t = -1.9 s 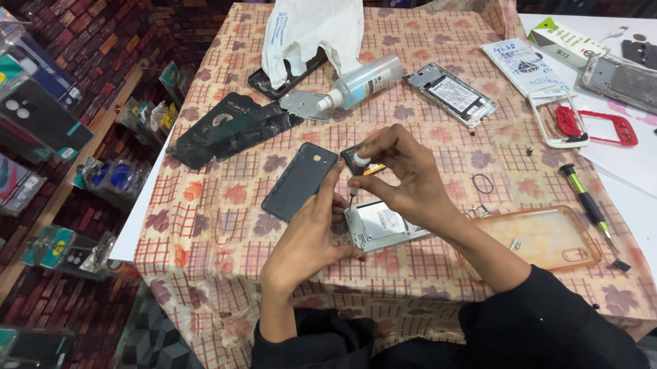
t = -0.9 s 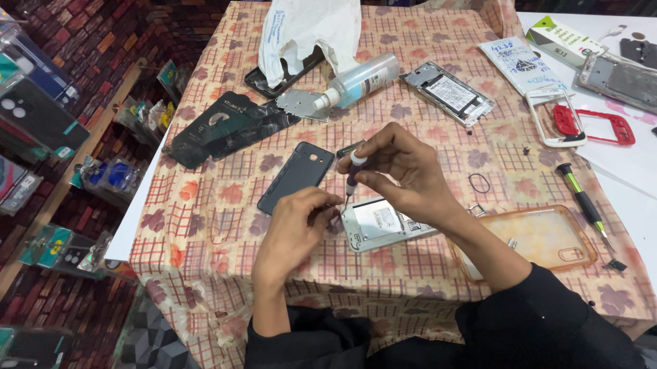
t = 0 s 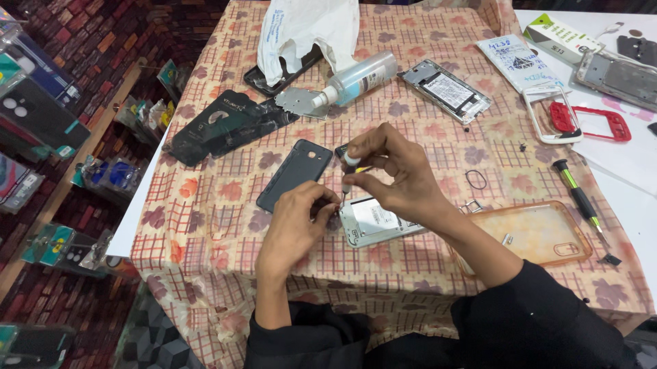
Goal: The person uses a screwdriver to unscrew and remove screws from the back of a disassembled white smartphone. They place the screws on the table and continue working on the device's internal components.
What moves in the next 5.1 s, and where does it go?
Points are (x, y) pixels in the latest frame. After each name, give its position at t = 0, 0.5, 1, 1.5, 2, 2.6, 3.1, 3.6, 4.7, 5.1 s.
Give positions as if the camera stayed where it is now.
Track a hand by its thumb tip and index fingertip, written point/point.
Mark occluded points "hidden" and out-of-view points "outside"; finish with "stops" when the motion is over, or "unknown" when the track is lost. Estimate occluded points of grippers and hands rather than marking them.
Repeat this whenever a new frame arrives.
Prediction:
purple screwdriver with white cap: (347, 178) (361, 143) (361, 146) (368, 139) (355, 151) (336, 171) (326, 174) (329, 164) (324, 172) (322, 173)
disassembled white smartphone: (386, 215) (369, 209) (369, 209) (369, 209) (369, 209) (357, 209) stops
left hand: (332, 207)/(335, 199) (327, 202)/(327, 195) (318, 205)/(323, 201) (325, 207)/(325, 196) (320, 202)/(322, 196) (331, 230)/(324, 203) (328, 220)/(323, 203) (322, 204)/(324, 198) (319, 206)/(320, 198) (336, 242)/(320, 201)
right hand: (347, 179)/(359, 157) (362, 140)/(378, 111) (358, 141)/(376, 115) (366, 137)/(385, 110) (353, 149)/(369, 122) (333, 172)/(346, 148) (328, 177)/(333, 148) (330, 174)/(332, 132) (317, 185)/(327, 145) (320, 186)/(323, 145)

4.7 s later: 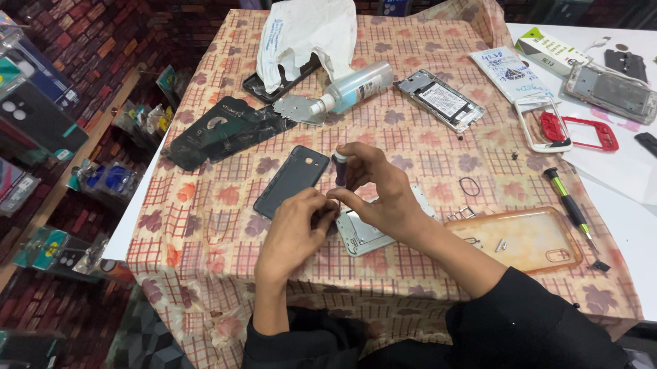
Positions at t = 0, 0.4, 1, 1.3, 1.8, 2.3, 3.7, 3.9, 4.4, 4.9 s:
purple screwdriver with white cap: (340, 179) (338, 180) (339, 177) (343, 175) (345, 174) (353, 165) (338, 185) (337, 184) (330, 180) (335, 180)
left hand: (332, 216)/(334, 207) (351, 258)/(332, 210) (352, 259)/(332, 212) (353, 259)/(333, 211) (355, 259)/(334, 210) (355, 260)/(332, 215) (350, 256)/(333, 215) (334, 225)/(332, 210) (326, 214)/(323, 206) (321, 219)/(325, 197)
right hand: (331, 194)/(345, 149) (335, 195)/(340, 148) (337, 193)/(341, 147) (342, 189)/(346, 142) (344, 188)/(350, 140) (345, 181)/(364, 133) (338, 200)/(340, 160) (339, 196)/(339, 159) (334, 191)/(332, 155) (328, 196)/(336, 154)

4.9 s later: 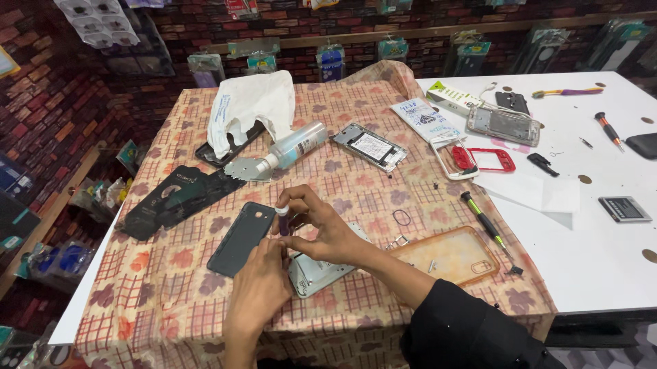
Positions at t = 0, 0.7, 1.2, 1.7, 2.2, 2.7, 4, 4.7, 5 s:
purple screwdriver with white cap: (283, 228) (278, 223) (284, 219) (286, 214) (290, 209) (293, 214) (294, 216) (291, 226) (293, 228)
left hand: (279, 266)/(281, 245) (281, 268)/(280, 242) (280, 264)/(277, 256) (281, 265)/(279, 256) (279, 266)/(279, 253) (278, 263)/(282, 254) (281, 258)/(284, 250) (307, 289)/(288, 256) (309, 290)/(290, 258)
right hand: (279, 243)/(280, 205) (281, 238)/(273, 200) (285, 234)/(281, 191) (287, 229)/(284, 187) (290, 226)/(289, 183) (295, 228)/(293, 184) (295, 232)/(295, 187) (291, 237)/(290, 198) (293, 240)/(292, 201)

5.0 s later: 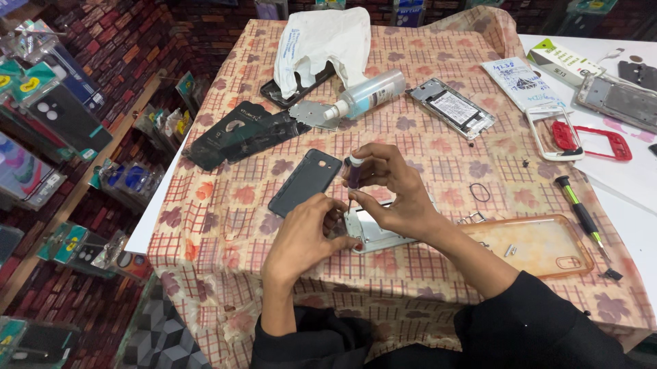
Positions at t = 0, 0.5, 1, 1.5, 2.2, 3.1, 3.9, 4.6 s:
purple screwdriver with white cap: (353, 181) (354, 180) (351, 182) (350, 182) (354, 178) (380, 156) (368, 173) (356, 200)
left hand: (358, 247)/(340, 211) (359, 250)/(342, 208) (358, 255)/(340, 209) (358, 257)/(340, 210) (354, 251)/(340, 213) (342, 214)/(341, 208) (339, 217)/(340, 207) (350, 229)/(347, 215)
right hand: (351, 194)/(358, 152) (351, 192)/(360, 150) (343, 194)/(358, 155) (346, 191)/(356, 154) (354, 182)/(363, 153) (377, 157)/(397, 127) (367, 177)/(378, 143) (350, 210)/(362, 183)

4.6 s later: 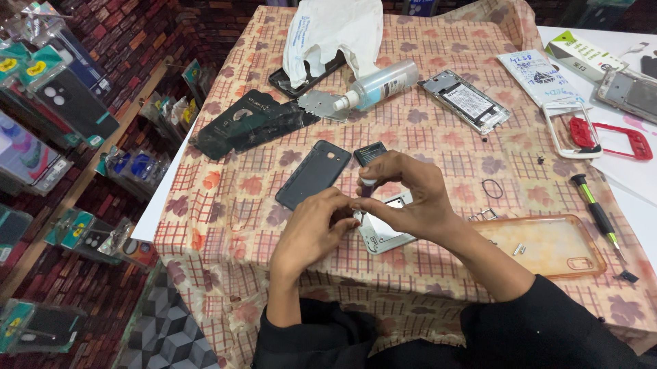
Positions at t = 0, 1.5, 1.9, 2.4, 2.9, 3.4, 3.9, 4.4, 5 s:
purple screwdriver with white cap: (365, 194) (363, 192) (368, 192) (365, 192) (368, 188) (370, 187) (425, 123) (413, 130) (421, 125)
left hand: (357, 223)/(355, 208) (346, 214)/(354, 202) (349, 220)/(358, 204) (355, 236)/(353, 216) (351, 229)/(352, 215) (360, 226)/(352, 216) (358, 226)/(353, 219) (356, 226)/(348, 220) (380, 224)/(377, 220)
right hand: (359, 204)/(372, 177) (369, 197)/(371, 170) (368, 201)/(380, 174) (371, 199)/(375, 170) (370, 196)/(378, 170) (369, 192)/(377, 167) (433, 115)/(455, 88) (419, 126)/(438, 101) (425, 118)/(446, 94)

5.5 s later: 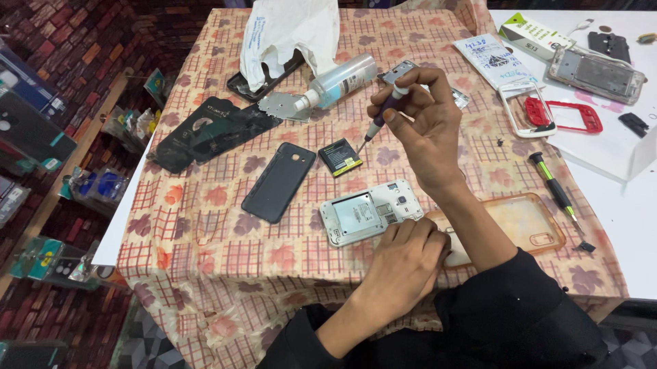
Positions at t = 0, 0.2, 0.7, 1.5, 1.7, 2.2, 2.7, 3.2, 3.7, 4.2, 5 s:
purple screwdriver with white cap: (381, 117) (374, 123) (339, 186) (337, 192) (337, 195) (338, 194) (334, 195) (336, 193) (332, 197) (335, 200) (335, 201)
left hand: (437, 256)/(440, 242) (420, 255)/(416, 244) (344, 250)/(328, 191) (346, 249)/(327, 185) (347, 250)/(329, 185) (344, 247)/(329, 184) (344, 249)/(327, 186) (344, 248)/(327, 186) (344, 249)/(325, 186) stops
right hand: (384, 111)/(402, 85) (374, 122)/(391, 92) (336, 188)/(344, 156) (336, 200)/(346, 168) (337, 206)/(350, 176) (337, 207)/(348, 174) (334, 209)/(344, 177) (335, 207)/(346, 175) (334, 208)/(340, 182) (342, 205)/(350, 186) (343, 203)/(344, 187)

